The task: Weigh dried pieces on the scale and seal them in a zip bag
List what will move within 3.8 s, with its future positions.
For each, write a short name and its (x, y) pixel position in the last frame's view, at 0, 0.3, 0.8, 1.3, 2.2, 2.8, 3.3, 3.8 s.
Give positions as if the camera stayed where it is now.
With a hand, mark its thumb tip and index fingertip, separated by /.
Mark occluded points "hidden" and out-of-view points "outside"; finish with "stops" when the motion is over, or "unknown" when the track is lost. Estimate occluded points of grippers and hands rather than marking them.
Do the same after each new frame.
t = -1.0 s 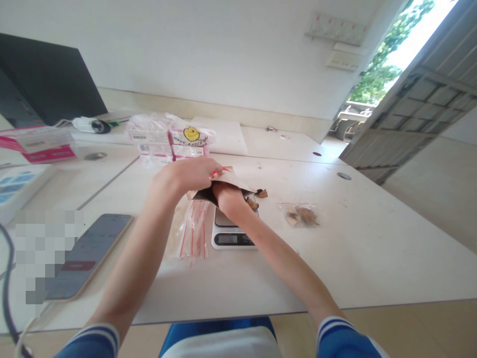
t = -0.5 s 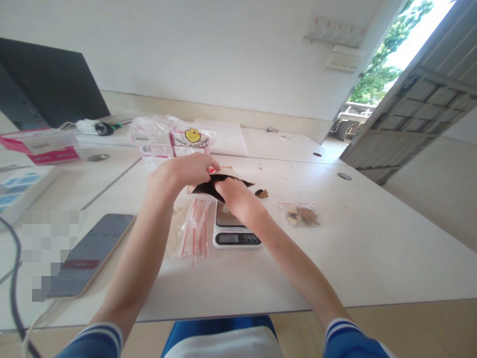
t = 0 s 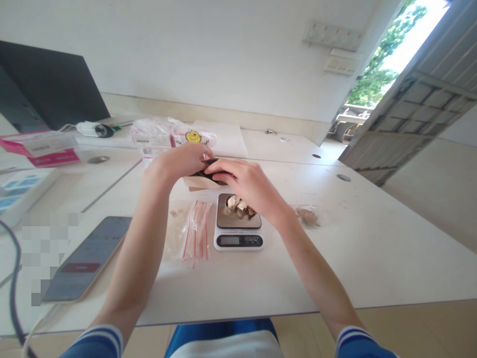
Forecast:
brown paper pouch: (205, 178) (212, 161) (212, 160) stops
clear zip bag with red seal: hidden hidden hidden hidden (184, 236) (188, 263) (167, 225) (170, 237)
dark dried piece: hidden (233, 211) (238, 217) (239, 220) (239, 220) (239, 220) (238, 219) (247, 215)
left hand: (210, 164)/(215, 169) (205, 133)/(202, 125) (208, 137)/(208, 127) (193, 225)/(201, 212) (187, 238)/(188, 227) (200, 251)/(204, 238) (172, 220)/(174, 212) (186, 188)/(183, 182)
right hand: (219, 175)/(207, 178) (228, 203)/(224, 204) (240, 211)/(233, 212) (267, 231)/(257, 228) (197, 266)/(195, 251) (206, 245)/(198, 253) (235, 220)/(231, 213) (251, 217)/(243, 214)

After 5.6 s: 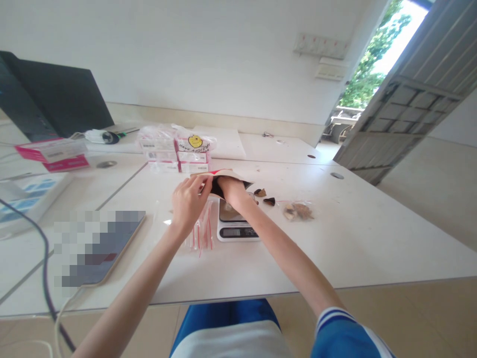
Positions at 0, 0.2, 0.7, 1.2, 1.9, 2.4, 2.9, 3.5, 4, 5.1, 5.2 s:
brown paper pouch: (222, 183) (222, 182) (217, 169) (211, 157) stops
tan dried piece with dark rind: (260, 193) (260, 193) (260, 193) (260, 193) (260, 193) (260, 193) (260, 193) (260, 193) (260, 193) (252, 199) (251, 202)
orange-brown dried piece: (252, 203) (252, 203) (252, 203) (252, 203) (252, 203) (252, 203) (252, 203) (254, 203) (272, 192) stops
left hand: (210, 179)/(210, 179) (209, 179)/(210, 179) (195, 151)/(191, 151) (190, 148)/(181, 140) (191, 224)/(196, 216) (195, 222)/(196, 212) stops

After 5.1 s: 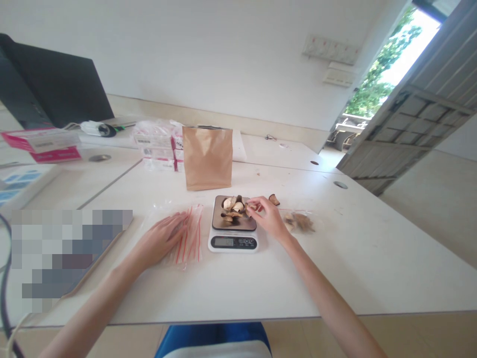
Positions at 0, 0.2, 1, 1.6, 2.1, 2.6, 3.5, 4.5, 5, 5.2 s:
clear zip bag with red seal: (165, 237) (165, 237) (165, 237) (165, 235) (204, 212) (190, 215) (188, 224) (197, 224) stops
cream-white dried pieces: (233, 205) (233, 205) (233, 205) (233, 205) (233, 205) (233, 205) (233, 205) (233, 205) (232, 202) (239, 193)
left hand: (187, 227)/(189, 217) (187, 227)/(189, 216) (187, 227)/(190, 216) (182, 219)/(185, 208) (201, 194)/(213, 180) (165, 197)/(185, 190) (169, 202)/(185, 196) (171, 209)/(188, 200) (164, 201)/(181, 195) (168, 200)/(185, 196)
right hand: (249, 208)/(248, 204) (252, 205)/(250, 202) (263, 204)/(259, 208) (270, 200)/(265, 200) (213, 201)/(225, 198) (253, 204)/(252, 200) (221, 198)/(215, 195) (226, 205)/(215, 197) (225, 206)/(224, 199) (231, 192)/(230, 188)

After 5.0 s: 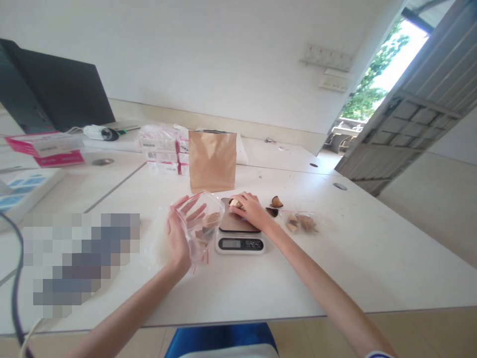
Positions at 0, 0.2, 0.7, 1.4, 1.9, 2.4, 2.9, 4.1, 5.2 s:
clear zip bag with red seal: (200, 226) (204, 226) (201, 230) (197, 238) (213, 234) (245, 245) (241, 261) (234, 263) (235, 263)
cream-white dried pieces: (236, 204) (244, 195) hidden hidden hidden hidden hidden hidden hidden
left hand: (173, 203)/(189, 198) (178, 202)/(193, 198) (173, 207)/(191, 200) (153, 225)/(177, 210) (186, 235)/(195, 212) (224, 234)/(229, 228) (212, 236)/(219, 242) (202, 241)/(208, 246) (212, 241)/(212, 245)
right hand: (230, 208)/(229, 201) (236, 194)/(235, 190) (207, 209)/(205, 181) (194, 212)/(177, 211) (219, 240)/(230, 215) (263, 232)/(259, 231) (269, 235)/(261, 240) (268, 239)/(256, 239) (260, 243)/(256, 243)

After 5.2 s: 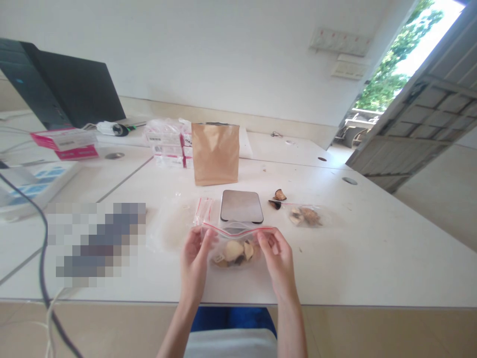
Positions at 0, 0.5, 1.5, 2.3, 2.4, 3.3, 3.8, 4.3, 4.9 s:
left hand: (212, 229)/(213, 233) (204, 228)/(204, 234) (210, 236)/(212, 229) (223, 242)/(224, 236) (228, 245)/(229, 236) (230, 247)/(230, 242) (234, 242)/(236, 240) (229, 242)/(229, 243) (221, 237)/(223, 240)
right hand: (259, 232)/(256, 233) (260, 234)/(258, 235) (254, 235)/(248, 231) (252, 240)/(247, 238) (253, 242)/(247, 241) (244, 244)/(239, 244) (238, 239)/(235, 242) (234, 240)/(230, 240) (251, 230)/(229, 235)

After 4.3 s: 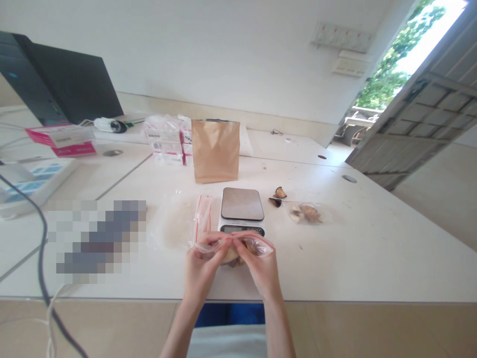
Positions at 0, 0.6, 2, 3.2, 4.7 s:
clear zip bag with red seal: (234, 251) (230, 249) (321, 220) (321, 213) (321, 213)
dark dried piece: (275, 202) (275, 202) (275, 202) (255, 188) (246, 210)
orange-brown dried piece: (280, 193) (280, 193) (280, 193) (255, 182) (243, 197)
left hand: (230, 239)/(229, 240) (221, 235)/(224, 237) (219, 234)/(235, 247) (213, 231)/(224, 249) (211, 120)/(209, 103)
right hand: (235, 237)/(231, 237) (251, 227)/(230, 232) (297, 213)/(304, 202) (248, 189)/(250, 191) (253, 213)/(247, 217)

